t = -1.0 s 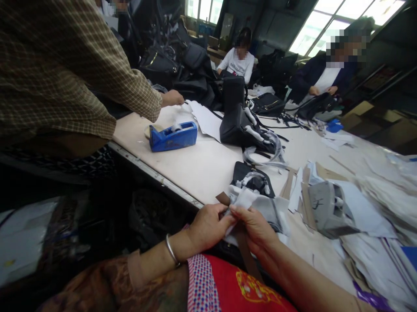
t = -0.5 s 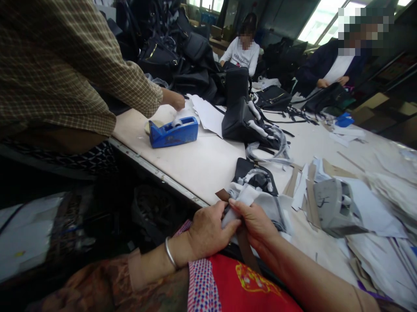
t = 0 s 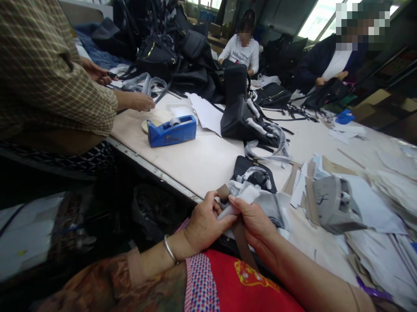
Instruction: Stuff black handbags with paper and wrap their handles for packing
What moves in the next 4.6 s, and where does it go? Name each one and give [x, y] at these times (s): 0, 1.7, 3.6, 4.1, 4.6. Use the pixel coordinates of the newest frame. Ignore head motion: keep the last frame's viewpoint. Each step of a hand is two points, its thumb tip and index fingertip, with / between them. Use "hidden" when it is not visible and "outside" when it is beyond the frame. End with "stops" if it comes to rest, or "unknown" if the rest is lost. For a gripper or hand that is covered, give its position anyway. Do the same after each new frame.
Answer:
black handbag with wrapped straps: [258, 208] [257, 229] [255, 228] [253, 232] [253, 236]
brown and white paper strip: [240, 232] [229, 208] [225, 208] [228, 215] [227, 215]
left hand: [234, 218]/[222, 202] [232, 227]/[233, 216] [240, 224]/[237, 221] [234, 225]/[229, 228] [234, 223]/[228, 228]
right hand: [230, 197]/[230, 197] [229, 208]/[235, 218] [233, 216]/[233, 217] [230, 217]/[234, 219] [233, 219]/[233, 221]

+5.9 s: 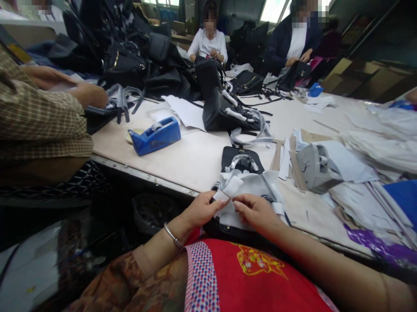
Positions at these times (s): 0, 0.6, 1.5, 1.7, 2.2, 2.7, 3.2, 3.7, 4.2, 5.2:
black handbag with wrapped straps: [246, 196] [247, 194] [247, 200] [249, 201] [249, 201] [255, 203] [246, 197] [245, 195] [249, 198] [259, 203]
left hand: [226, 202]/[224, 204] [226, 203]/[227, 208] [225, 198]/[224, 197] [226, 197]/[224, 194] [228, 198]/[222, 194] [229, 201]/[228, 200] [229, 202]/[227, 204] [226, 203]/[223, 206] [226, 203]/[226, 202] [222, 201]/[227, 197]
right hand: [234, 203]/[232, 208] [227, 199]/[231, 205] [346, 170]/[343, 169] [358, 169]/[353, 174] [343, 180]/[341, 186] [319, 189]/[318, 193] [228, 202]/[229, 210] [222, 198]/[235, 210] [232, 205]/[229, 209] [229, 201]/[222, 204]

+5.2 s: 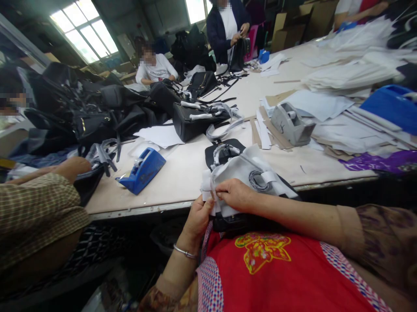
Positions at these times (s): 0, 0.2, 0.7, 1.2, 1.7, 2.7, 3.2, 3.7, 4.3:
brown and white paper strip: [208, 197] [212, 196] [218, 194] [219, 190] [215, 187] [219, 195] [218, 196] [218, 197] [215, 201]
left hand: [213, 199]/[219, 193] [216, 199]/[221, 194] [226, 200]/[218, 195] [228, 197]/[214, 181] [221, 184]/[218, 191] [210, 185]/[213, 189] [216, 202]/[218, 206] [218, 204]/[213, 212] [212, 208]/[211, 220]
right hand: [219, 195]/[215, 201] [219, 193]/[214, 196] [227, 197]/[219, 197] [248, 184]/[239, 185] [228, 179]/[222, 177] [267, 162]/[258, 159] [282, 179]/[274, 176] [278, 186]/[273, 177] [273, 188]/[271, 176]

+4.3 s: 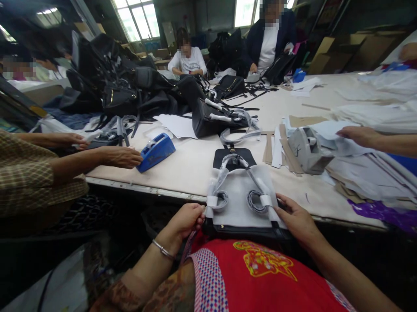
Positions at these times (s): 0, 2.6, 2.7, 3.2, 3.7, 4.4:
black handbag with wrapped straps: [241, 198] [251, 197] [248, 197] [245, 195] [248, 197] [254, 196]
left hand: [208, 207]/[204, 217] [216, 186]/[214, 186] [215, 178]/[212, 176] [237, 160]/[231, 163] [243, 160]/[231, 162] [268, 167]/[259, 167]
right hand: [273, 206]/[273, 195] [296, 212]/[293, 205] [297, 221]/[284, 201] [303, 238]/[309, 241] [304, 244]/[312, 241] [314, 231]/[319, 232]

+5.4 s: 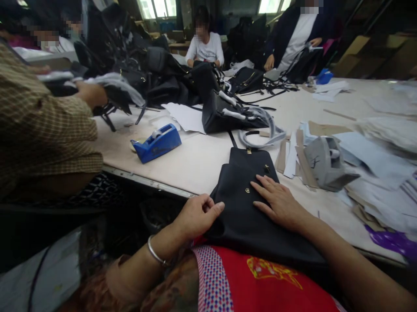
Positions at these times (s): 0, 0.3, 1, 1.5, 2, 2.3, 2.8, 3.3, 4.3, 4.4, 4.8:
black handbag with wrapped straps: [257, 208] [266, 213] [267, 218] [265, 215] [261, 213] [258, 213] [249, 209] [238, 208] [241, 186] stops
left hand: [223, 204]/[213, 212] [228, 232]/[215, 225] [234, 238]/[216, 223] [224, 236]/[211, 217] [212, 222]/[208, 229] [227, 190]/[219, 194] [230, 183]/[220, 181] [253, 187]/[254, 178] [259, 186]/[263, 173] [258, 185]/[262, 173] unknown
right hand: [254, 202]/[250, 183] [246, 193]/[248, 184] [220, 173]/[227, 167] [231, 165]/[227, 154] [227, 171]/[220, 161] [222, 168]/[220, 163] [258, 197]/[259, 177] [259, 194]/[260, 176] [275, 179]/[275, 171] [303, 174]/[300, 167] [368, 156]/[369, 149]

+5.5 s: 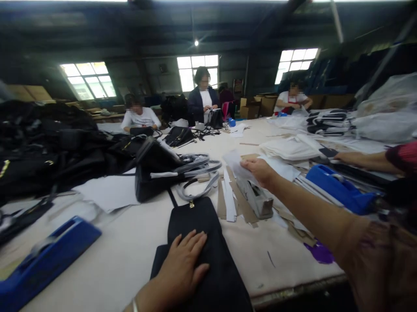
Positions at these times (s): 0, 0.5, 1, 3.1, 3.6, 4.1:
black handbag with wrapped straps: [202, 263] outside outside outside stops
white tissue paper sheet: [237, 165] [190, 222] [196, 231] hidden [201, 248] [204, 251]
narrow folded white paper strip: hidden hidden hidden hidden [237, 184] [186, 233]
left hand: [204, 265]/[207, 237] [196, 284]/[193, 261] [159, 268]/[165, 250] unknown
right hand: [239, 163]/[239, 170] [181, 240]/[182, 247] [168, 271]/[169, 277] unknown

